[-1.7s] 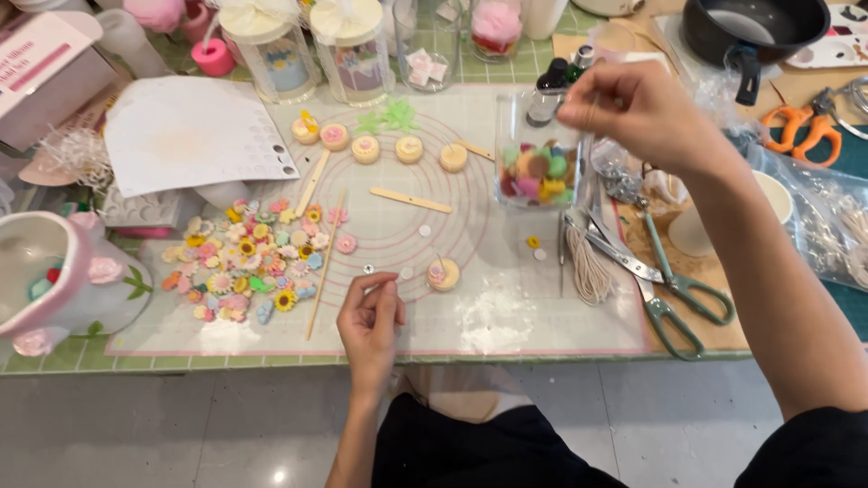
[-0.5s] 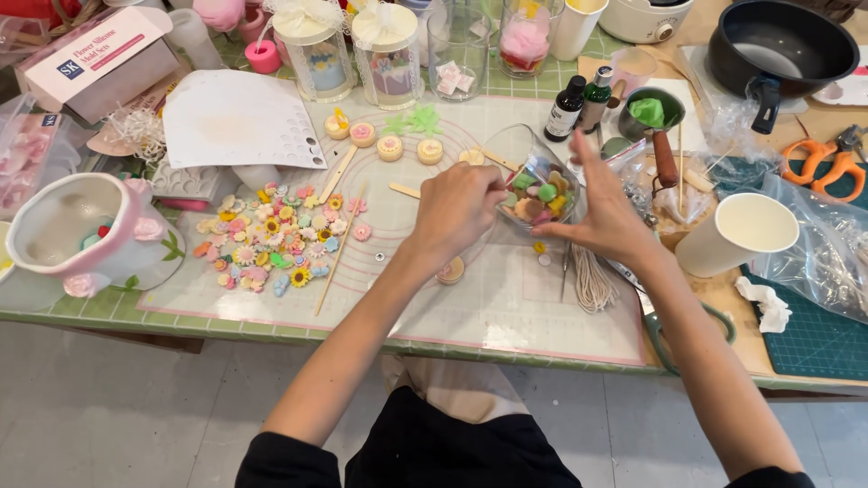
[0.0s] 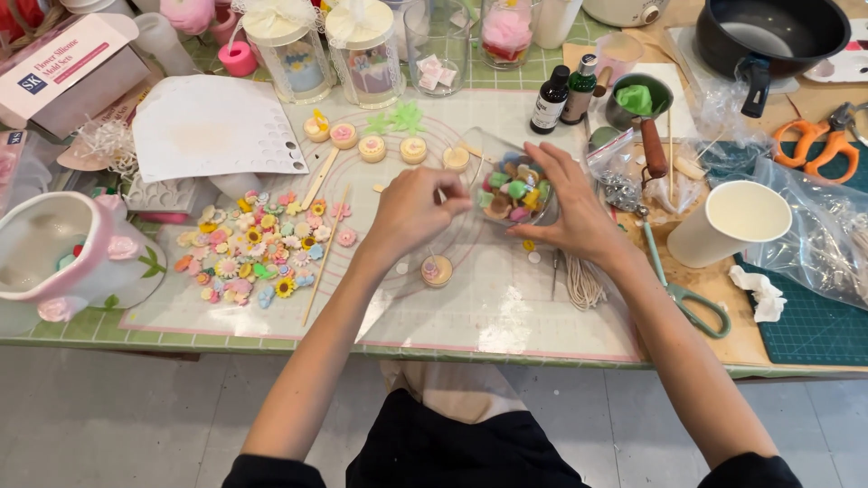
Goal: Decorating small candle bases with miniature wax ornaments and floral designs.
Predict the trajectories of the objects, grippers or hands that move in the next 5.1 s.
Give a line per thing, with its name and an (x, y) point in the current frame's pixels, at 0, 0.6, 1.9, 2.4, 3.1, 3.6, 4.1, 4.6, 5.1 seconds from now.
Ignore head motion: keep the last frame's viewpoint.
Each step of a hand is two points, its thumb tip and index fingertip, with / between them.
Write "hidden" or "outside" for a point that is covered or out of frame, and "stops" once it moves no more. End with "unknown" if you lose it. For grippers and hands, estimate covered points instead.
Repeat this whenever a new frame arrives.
clear glass of colorful wax ornaments: (510, 183) (514, 186) (505, 187) (506, 196) (522, 205) (521, 205) (514, 203) (500, 199) (500, 199)
tiny yellow wax ornament: hidden hidden (434, 205) (445, 235) hidden hidden hidden (441, 228) (441, 228)
left hand: (468, 205)/(465, 201) (507, 197)/(522, 193) (431, 199)/(427, 197) (439, 231)/(438, 228) (502, 217)/(508, 190) (512, 222)/(511, 207) (509, 201)/(522, 178) (455, 273)/(443, 266) (438, 287)/(429, 284)
right hand: (512, 234)/(532, 142) (519, 237)/(531, 150) (515, 240)/(533, 151) (523, 242)/(531, 159) (532, 244)/(537, 158) (532, 244)/(535, 157) stops

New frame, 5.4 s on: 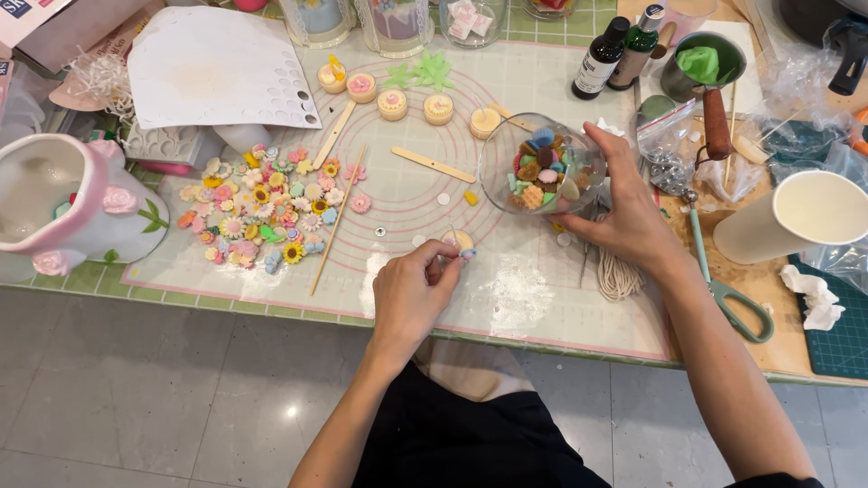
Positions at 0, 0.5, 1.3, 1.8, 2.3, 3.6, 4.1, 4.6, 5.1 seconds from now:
clear glass of colorful wax ornaments: (541, 167) (543, 165) (538, 166) (533, 171) (551, 178) (545, 186) (537, 184) (531, 187) (543, 161)
tiny pale blue wax ornament: (468, 253) (468, 253) (457, 260) (459, 236) hidden hidden hidden hidden hidden
left hand: (461, 263)/(452, 258) (463, 264)/(454, 262) (449, 263)/(448, 268) (450, 247)/(450, 249) (534, 172)/(537, 157) (557, 185)/(577, 177) (545, 186)/(557, 188) (522, 195)/(545, 190) (512, 190)/(501, 173)
right hand: (559, 221)/(587, 125) (558, 222)/(585, 126) (555, 222)/(578, 129) (555, 223)/(575, 129) (559, 227)/(577, 135) (556, 229)/(571, 140) (552, 229)/(570, 139) (549, 231)/(564, 142) (549, 229)/(587, 137)

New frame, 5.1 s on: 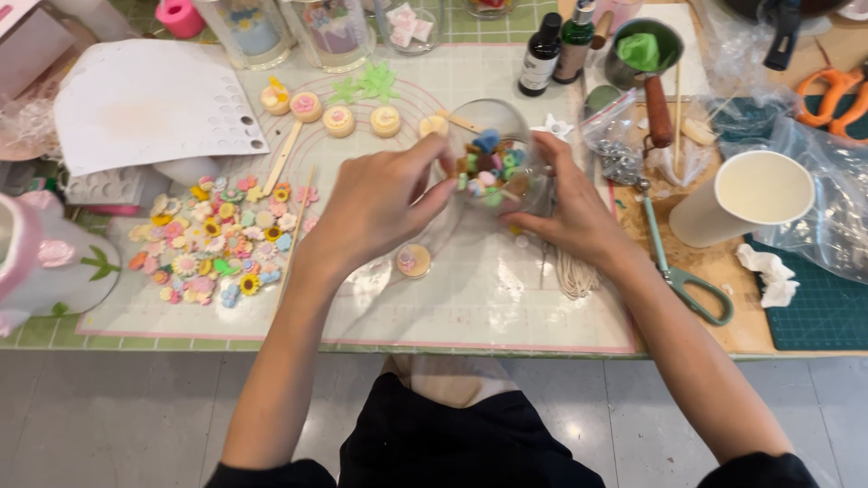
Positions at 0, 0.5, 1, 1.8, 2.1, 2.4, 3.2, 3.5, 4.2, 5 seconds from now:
clear glass of colorful wax ornaments: (494, 160) (511, 157) stops
tiny brown wax ornament: (454, 175) (430, 232) (410, 279) (412, 274) (412, 272) (413, 270) stops
left hand: (456, 194)/(446, 178) (409, 292)/(403, 273) (410, 290)/(404, 275) (388, 280)/(388, 262) (386, 279)/(386, 261) (384, 277)/(384, 260) (389, 279)/(390, 261) (394, 287)/(401, 267) stops
right hand: (507, 227)/(534, 132) (511, 221)/(550, 132) (439, 287)/(432, 263) (431, 276)/(428, 261) (429, 279)/(424, 263) (423, 282)/(419, 266) (429, 280)/(425, 262) (433, 276)/(426, 261) (430, 280)/(423, 264) (426, 275)/(422, 259)

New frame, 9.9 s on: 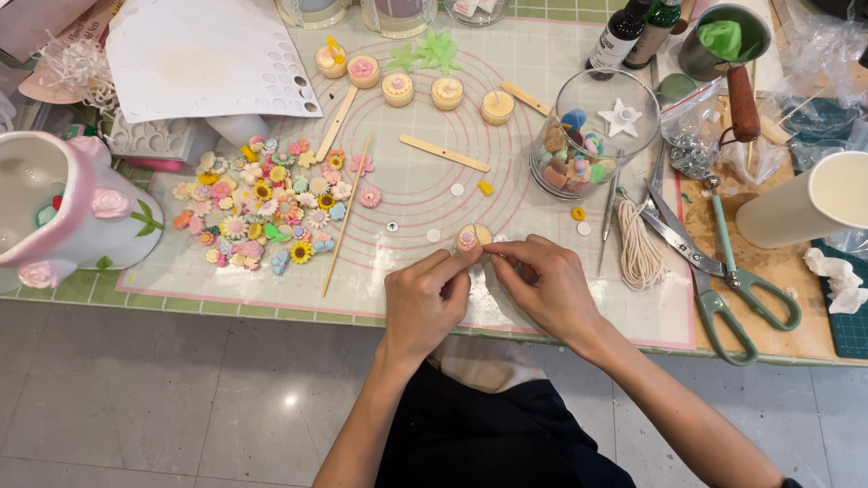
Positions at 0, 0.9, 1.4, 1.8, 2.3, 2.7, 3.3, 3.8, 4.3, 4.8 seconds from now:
left hand: (463, 267)/(479, 248) (453, 259)/(464, 240) (453, 259)/(465, 241) (449, 259)/(456, 239) (453, 265)/(455, 243) (450, 268)/(451, 248) (450, 271)/(452, 249) (356, 185)/(318, 154) (340, 82)/(298, 10) (335, 81)/(304, 12)
right hand: (498, 264)/(489, 242) (490, 266)/(481, 249) (491, 266)/(483, 248) (498, 260)/(498, 235) (479, 272)/(483, 229) (482, 278)/(478, 224) (481, 282)/(482, 229) (471, 283)/(475, 227) (472, 278)/(474, 227) (469, 271)/(473, 229)

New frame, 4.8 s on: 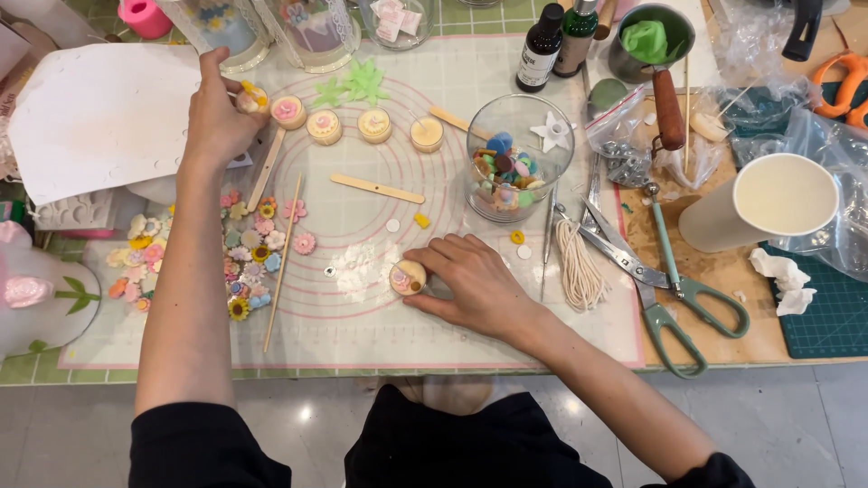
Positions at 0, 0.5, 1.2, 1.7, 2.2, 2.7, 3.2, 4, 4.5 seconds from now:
small cream candle base with pink flower: (407, 278) (437, 254) (426, 250) stops
small cream candle base with yellow ornament: (251, 99) (361, 265) (401, 302) stops
tiny brown wax ornament: (415, 286) (443, 263) (430, 259) stops
left hand: (268, 116)/(225, 52) (369, 283)/(333, 197) (461, 155)/(468, 134) (515, 183)/(520, 173) (513, 172)/(512, 159) (505, 171)/(527, 169) (504, 163)/(505, 147) (504, 171)/(491, 146) (495, 158)/(498, 153)
right hand: (410, 303)/(411, 260) (433, 276)/(442, 230) (524, 302)/(523, 271) (511, 318)/(518, 301) (509, 322)/(517, 306) (508, 324)/(516, 308) (507, 325)/(515, 309) (517, 299)/(527, 271) (520, 202)/(548, 73)

